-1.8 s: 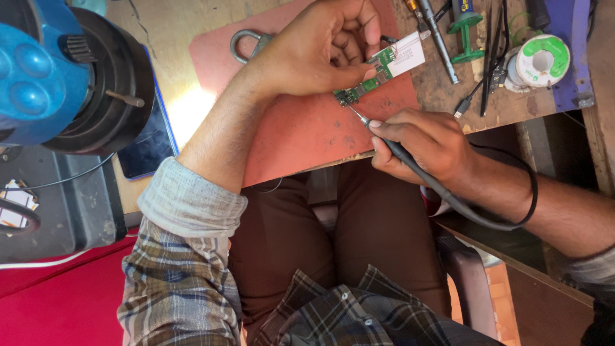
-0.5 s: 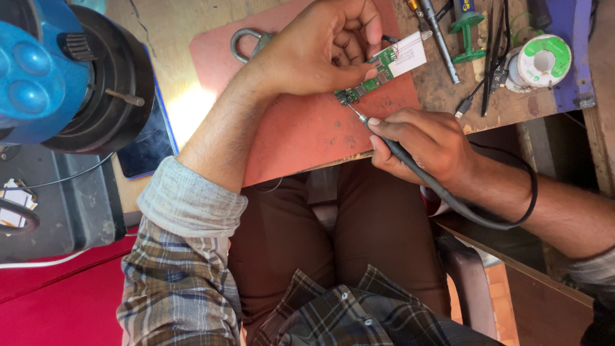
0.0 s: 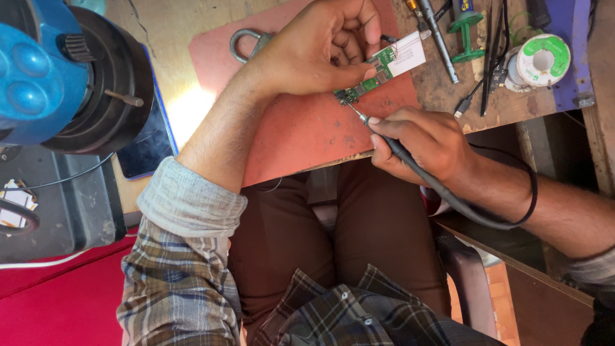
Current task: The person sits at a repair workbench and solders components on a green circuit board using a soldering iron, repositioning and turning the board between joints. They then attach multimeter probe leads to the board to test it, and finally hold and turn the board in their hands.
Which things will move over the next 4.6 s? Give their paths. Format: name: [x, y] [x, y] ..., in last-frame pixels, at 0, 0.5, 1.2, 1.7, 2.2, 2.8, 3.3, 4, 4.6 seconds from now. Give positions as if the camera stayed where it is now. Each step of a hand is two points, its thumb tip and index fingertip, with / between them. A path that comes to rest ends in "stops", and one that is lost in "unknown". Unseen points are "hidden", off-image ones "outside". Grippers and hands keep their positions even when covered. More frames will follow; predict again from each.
green circuit board: [381, 69] [379, 66] [360, 36] [362, 46] [350, 47] [347, 54] stops
soldering iron: [415, 167] [419, 169] [500, 116] [522, 96] [450, 110] [439, 121] [434, 123] stops
left hand: [371, 75]/[371, 45] [368, 67]/[371, 35] [329, 67]/[369, 41] [350, 62]/[377, 30] [360, 52]/[356, 44] [363, 61]/[355, 59] stops
right hand: [379, 134]/[379, 123] [380, 137]/[383, 125] [459, 86]/[447, 93] [488, 55]/[474, 57] [421, 86]/[429, 60] [411, 89]/[415, 64] [406, 89]/[404, 65] stops

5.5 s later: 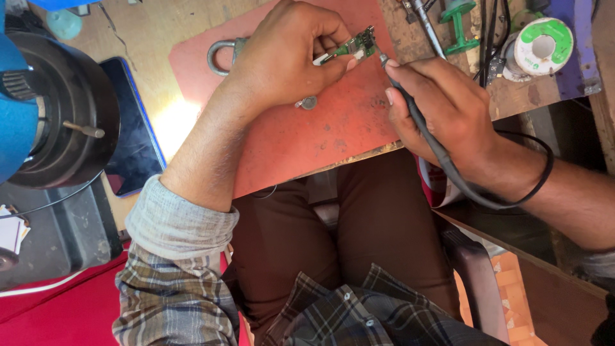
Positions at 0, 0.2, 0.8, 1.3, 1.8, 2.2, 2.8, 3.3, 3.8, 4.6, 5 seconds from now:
green circuit board: [336, 52] [335, 53] [336, 52] [335, 51] [335, 53] [335, 52] [334, 53] [334, 53] [336, 52] [367, 51] [367, 53]
soldering iron: [424, 127] [422, 127] [422, 127] [422, 126] [421, 127] [421, 126] [419, 127] [419, 128] [427, 128] [456, 113] [456, 114]
left hand: [353, 59]/[343, 59] [351, 60]/[342, 61] [351, 61]/[342, 61] [352, 61]/[343, 61] [352, 61]/[343, 61] [351, 60]/[343, 60] [350, 61]/[343, 58] [350, 60]/[342, 60] [349, 55]/[340, 54] [367, 45]/[342, 38] [369, 42]/[343, 35]
right hand: [393, 89]/[392, 65] [391, 88]/[389, 64] [392, 93]/[390, 67] [393, 92]/[391, 67] [391, 92]/[389, 66] [389, 91]/[387, 66] [390, 91]/[390, 66] [386, 91]/[386, 64] [397, 90]/[400, 64] [422, 70]/[421, 55] [419, 72]/[419, 58]

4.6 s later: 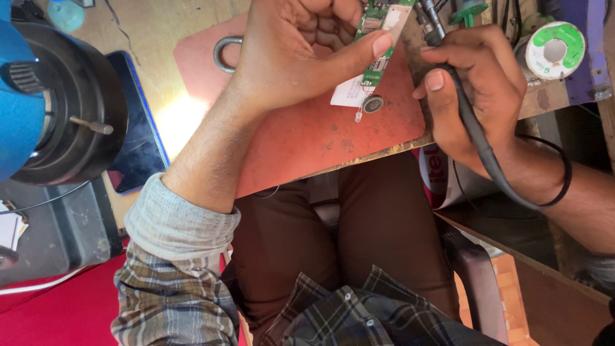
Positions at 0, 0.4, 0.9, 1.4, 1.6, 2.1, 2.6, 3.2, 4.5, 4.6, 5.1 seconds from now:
green circuit board: [379, 50] [379, 52] [379, 54] [378, 55] [379, 55] [378, 52] [374, 50] [353, 50] [348, 56] stops
soldering iron: [467, 115] [467, 116] [466, 117] [466, 118] [465, 118] [465, 118] [464, 118] [451, 123] [438, 121] stops
left hand: [379, 44]/[354, 36] [382, 41]/[355, 34] [382, 39]/[358, 32] [384, 42]/[360, 32] [381, 45]/[365, 35] [381, 42]/[367, 27] [379, 39]/[368, 28] [364, 55]/[357, 52] [359, 64]/[350, 60] stops
right hand: [434, 71]/[433, 55] [430, 73]/[430, 59] [431, 71]/[428, 60] [429, 74]/[428, 62] [430, 74]/[428, 64] [429, 74]/[427, 63] [429, 74]/[428, 63] [422, 89]/[428, 66] [405, 87]/[411, 68] stops

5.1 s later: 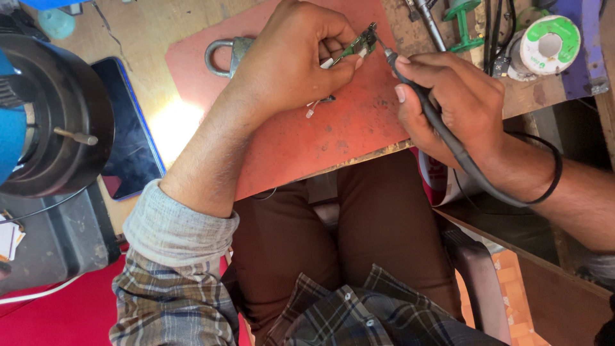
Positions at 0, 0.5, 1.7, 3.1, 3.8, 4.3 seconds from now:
soldering iron: [435, 118] [433, 118] [425, 125] [424, 126] [424, 125] [462, 116]
right hand: [401, 86]/[408, 65] [401, 87]/[406, 68] [392, 87]/[396, 66] [392, 89]/[396, 68] [392, 89]/[396, 67] [432, 71]/[443, 53]

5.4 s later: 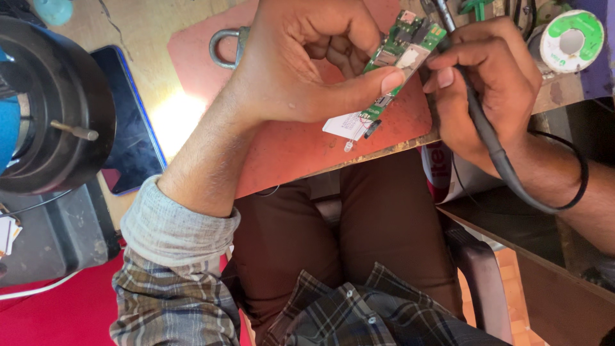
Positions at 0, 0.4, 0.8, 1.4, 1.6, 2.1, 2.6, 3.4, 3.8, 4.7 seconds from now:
green circuit board: [392, 73] [392, 66] [392, 66] [371, 30] [357, 21] [348, 22] [361, 47] [372, 44] stops
soldering iron: [478, 113] [478, 115] [476, 116] [482, 110] [489, 109] [483, 119] [459, 164] [456, 156] stops
left hand: [392, 78]/[361, 72] [394, 72]/[372, 62] [393, 72]/[373, 64] [376, 18]/[357, 20] [345, 1]/[341, 10] [343, 23]/[342, 21] [352, 59]/[346, 35] [361, 56]/[359, 22] stops
right hand: [448, 61]/[447, 63] [447, 64]/[445, 66] [442, 67]/[442, 67] [459, 61]/[458, 53] [464, 61]/[467, 50] [451, 82]/[449, 69] [404, 139]/[402, 124] [396, 126]/[396, 113] stops

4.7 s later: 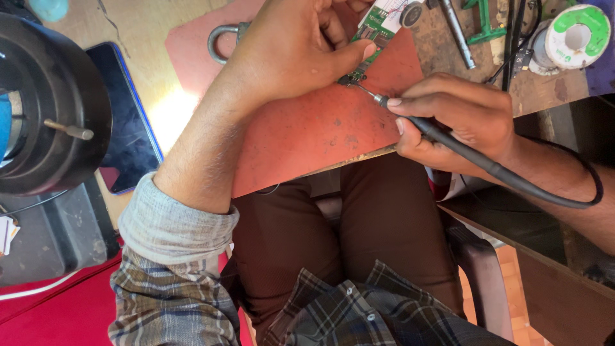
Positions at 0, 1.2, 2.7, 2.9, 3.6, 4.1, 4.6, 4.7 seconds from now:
green circuit board: [375, 37] [376, 38] [376, 37] [376, 37] [376, 38] [377, 38] [340, 28] [331, 27]
soldering iron: [457, 147] [454, 147] [458, 150] [457, 150] [453, 148] [452, 153] [462, 134] [468, 136]
left hand: [365, 49]/[363, 14] [368, 49]/[373, 8] [366, 48]/[366, 13] [367, 49]/[370, 12] [366, 49]/[366, 14] [367, 49]/[368, 13] [340, 35]/[339, 10] [338, 31]/[331, 5]
right hand: [397, 117]/[398, 103] [398, 118]/[397, 107] [401, 116]/[399, 104] [398, 118]/[396, 105] [397, 117]/[395, 107] [399, 120]/[397, 106] [420, 105]/[423, 88] [423, 102]/[426, 85]

